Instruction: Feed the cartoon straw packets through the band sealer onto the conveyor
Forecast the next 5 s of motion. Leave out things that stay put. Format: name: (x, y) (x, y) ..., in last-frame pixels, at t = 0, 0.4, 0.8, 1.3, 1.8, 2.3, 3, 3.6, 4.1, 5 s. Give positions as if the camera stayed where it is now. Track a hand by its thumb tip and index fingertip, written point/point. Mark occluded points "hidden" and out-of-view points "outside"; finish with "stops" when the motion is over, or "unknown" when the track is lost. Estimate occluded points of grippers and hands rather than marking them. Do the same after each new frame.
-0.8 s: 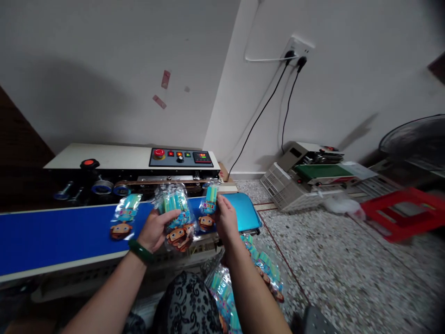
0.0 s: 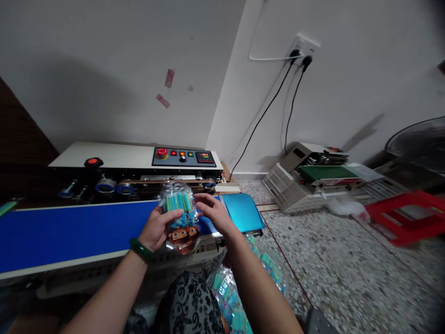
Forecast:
cartoon straw packet: (162, 213) (132, 215) (132, 215) hidden hidden hidden hidden hidden hidden hidden
cartoon straw packet: hidden hidden (194, 213) (221, 207) (201, 208) (201, 208) (201, 208) hidden hidden hidden
cartoon straw packet: hidden hidden hidden hidden hidden (193, 213) (218, 207) (196, 207) (136, 215) hidden
cartoon straw packet: hidden hidden hidden hidden hidden hidden hidden hidden (206, 207) (222, 207)
right hand: (198, 203)/(195, 196) (194, 205)/(196, 201) (202, 205)/(207, 210) (220, 203)/(224, 198) (211, 192)/(213, 194) (201, 203)/(202, 207) (220, 202)/(223, 198) (203, 196)/(203, 193) (216, 197)/(210, 196) (221, 200)/(222, 199)

